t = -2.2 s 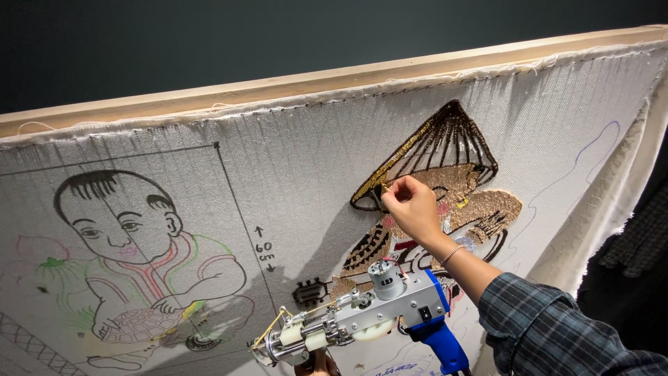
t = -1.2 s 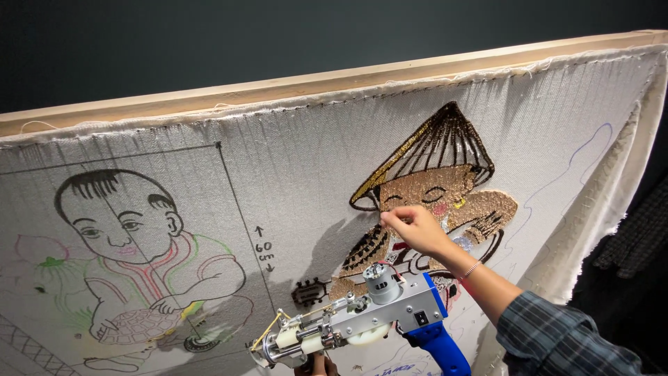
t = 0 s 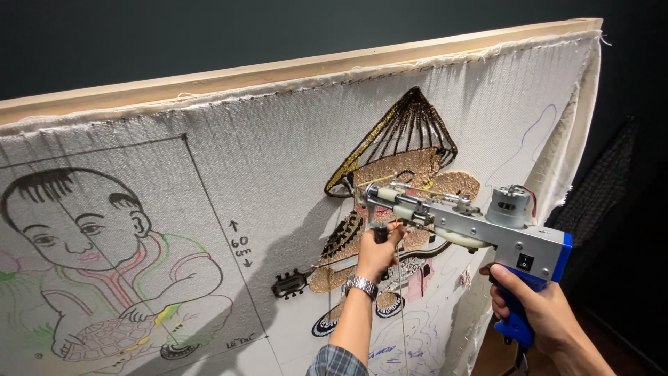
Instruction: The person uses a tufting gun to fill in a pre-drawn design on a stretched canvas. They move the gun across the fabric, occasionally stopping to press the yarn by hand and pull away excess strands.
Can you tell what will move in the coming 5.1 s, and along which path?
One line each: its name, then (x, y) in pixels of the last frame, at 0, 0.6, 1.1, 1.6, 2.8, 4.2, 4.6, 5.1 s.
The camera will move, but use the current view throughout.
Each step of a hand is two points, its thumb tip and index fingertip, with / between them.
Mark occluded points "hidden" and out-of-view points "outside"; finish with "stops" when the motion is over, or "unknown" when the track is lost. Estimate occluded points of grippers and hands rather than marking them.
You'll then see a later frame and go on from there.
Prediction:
silver and blue tufting gun: (475, 232) (480, 223) (471, 219) (442, 228) (439, 227) (451, 227) (474, 234) (461, 236)
left hand: (402, 228)/(403, 231) (406, 216)/(406, 217) (402, 216)/(402, 218) (378, 212)/(377, 217) (376, 208)/(373, 224) (390, 215)/(384, 206) (403, 217)/(402, 219) (400, 228)/(401, 230)
right hand: (495, 268)/(486, 277) (494, 262)/(485, 269) (481, 261)/(474, 267) (438, 263)/(431, 268) (431, 262)/(425, 271) (457, 266)/(441, 269) (483, 272)/(481, 274) (469, 276)/(455, 280)

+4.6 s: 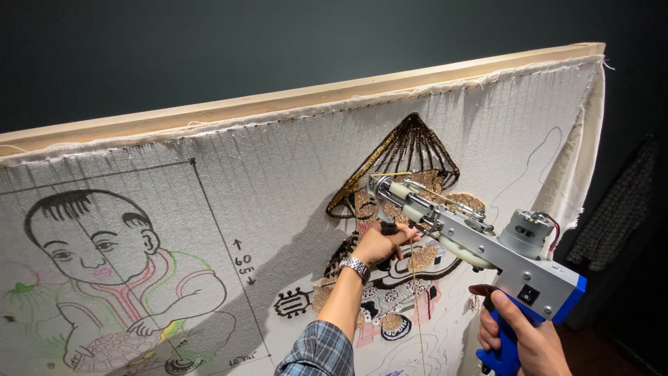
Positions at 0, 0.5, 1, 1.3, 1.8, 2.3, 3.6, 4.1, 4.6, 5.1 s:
silver and blue tufting gun: (485, 251) (472, 253) (466, 251) (448, 248) (433, 248) (436, 246) (435, 240) (466, 248) (467, 253) (469, 261)
left hand: (411, 231)/(411, 233) (409, 243)/(410, 245) (405, 242)/(407, 240) (394, 233)/(397, 235) (379, 230)/(375, 231) (377, 226)/(376, 229) (378, 221)/(376, 225) (399, 229)/(394, 226) (404, 239)/(406, 241) (403, 246)/(407, 249)
right hand: (496, 293)/(493, 294) (481, 296)/(466, 299) (473, 292)/(457, 294) (448, 289)/(447, 297) (426, 285)/(429, 291) (428, 285)/(427, 291) (429, 280)/(423, 288) (477, 291)/(469, 292) (479, 296)/(469, 296) (484, 305)/(477, 300)

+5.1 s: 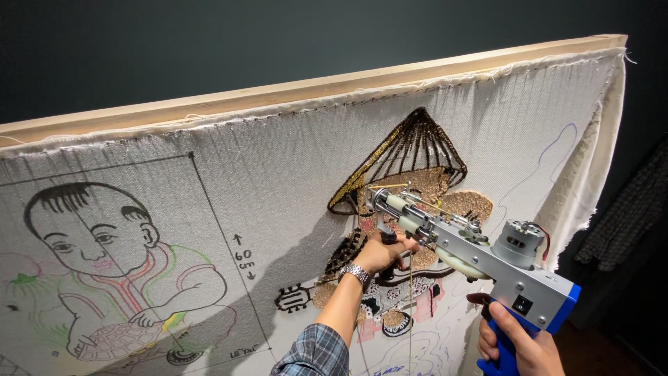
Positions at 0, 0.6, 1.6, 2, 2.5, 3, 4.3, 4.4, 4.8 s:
silver and blue tufting gun: (480, 260) (476, 256) (445, 248) (445, 247) (449, 243) (448, 243) (482, 254) (476, 256) (472, 254)
left hand: (411, 242)/(416, 246) (408, 240)/(404, 231) (390, 227)/(383, 229) (390, 226)/(381, 230) (391, 220)/(384, 226) (389, 218)/(381, 221) (418, 235)/(416, 230) (412, 236)/(405, 217) (409, 238)/(401, 245)
right hand: (495, 306)/(488, 300) (488, 298)/(484, 297) (440, 288)/(435, 296) (441, 286)/(437, 292) (444, 281)/(439, 288) (442, 283)/(436, 289) (495, 300)/(474, 296) (489, 301)/(468, 297) (484, 297)/(462, 295)

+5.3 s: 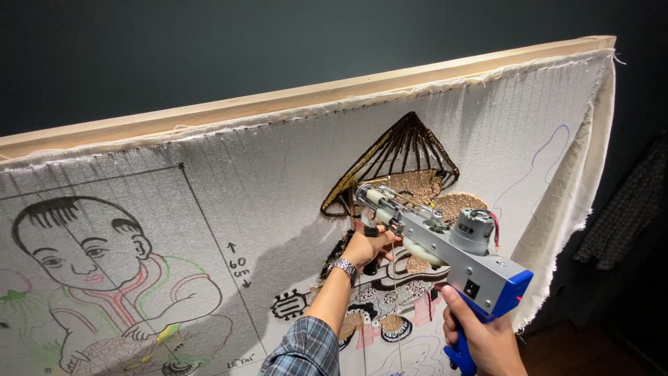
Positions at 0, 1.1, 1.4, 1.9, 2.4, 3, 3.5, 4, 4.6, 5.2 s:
silver and blue tufting gun: (448, 250) (440, 248) (442, 243) (445, 246) (465, 253) (491, 260) (476, 259) (453, 252) (442, 253) (446, 250)
left hand: (395, 231)/(396, 237) (386, 226)/(378, 232) (386, 222)/(379, 226) (387, 221)/(379, 220) (401, 230)/(398, 223) (420, 239)/(421, 235) (412, 246)/(411, 247) (398, 235)/(400, 237) (385, 229)/(385, 231) (388, 226)/(384, 230)
right hand: (445, 292)/(447, 293) (435, 289)/(431, 293) (436, 283)/(430, 288) (441, 286)/(434, 291) (468, 299)/(451, 294) (504, 307)/(479, 304) (488, 301)/(465, 302) (453, 294)/(446, 291) (437, 294)/(434, 298) (441, 291)/(438, 294)

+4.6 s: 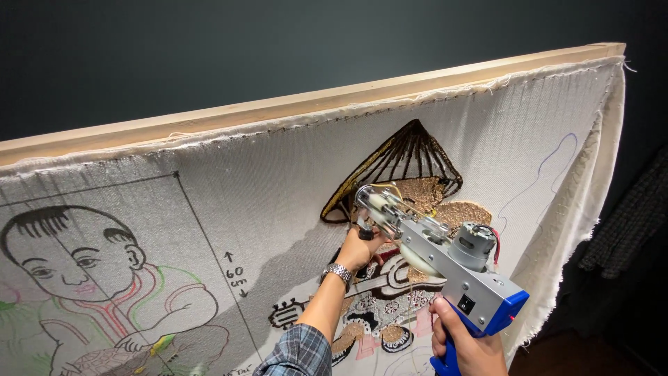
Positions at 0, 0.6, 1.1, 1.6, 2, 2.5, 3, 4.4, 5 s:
silver and blue tufting gun: (445, 260) (449, 257) (452, 254) (455, 252) (475, 259) (503, 269) (512, 281) (481, 271) (477, 266)
left hand: (387, 234)/(387, 235) (390, 230)/(386, 235) (391, 226)/(386, 228) (394, 223)/(389, 227) (410, 234)/(402, 236) (426, 241)/(421, 236) (370, 195)/(358, 193) (412, 250)/(406, 250) (413, 249)/(407, 250)
right hand: (439, 302)/(436, 306) (443, 299)/(440, 302) (445, 292)/(440, 299) (449, 293)/(442, 300) (481, 307)/(462, 302) (514, 323)/(488, 314) (518, 329)/(496, 319) (494, 320)/(472, 314) (488, 315)/(468, 310)

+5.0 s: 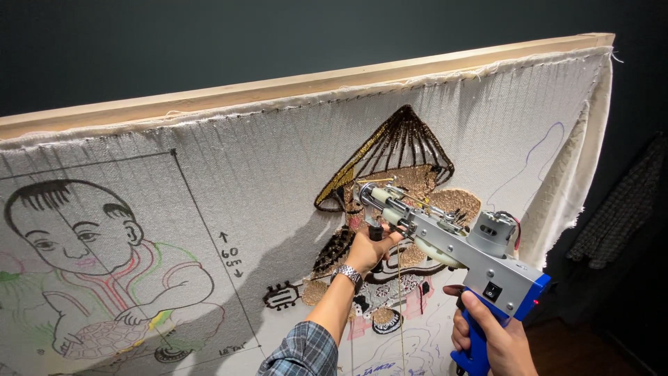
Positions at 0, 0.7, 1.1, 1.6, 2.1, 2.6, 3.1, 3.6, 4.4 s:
silver and blue tufting gun: (459, 251) (434, 245) (434, 244) (435, 244) (435, 245) (440, 244) (449, 247) (490, 252) (466, 255)
left hand: (400, 235)/(394, 237) (382, 222)/(375, 226) (382, 220)/(374, 228) (383, 219)/(375, 224) (384, 216)/(380, 222) (384, 216)/(376, 221) (389, 218)/(382, 218) (411, 225)/(406, 224) (405, 238)/(398, 237)
right hand: (467, 295)/(449, 292) (428, 285)/(426, 288) (426, 286)/(423, 290) (428, 286)/(426, 287) (428, 285)/(429, 291) (431, 285)/(428, 287) (443, 289)/(441, 286) (499, 303)/(481, 290) (474, 299)/(471, 294)

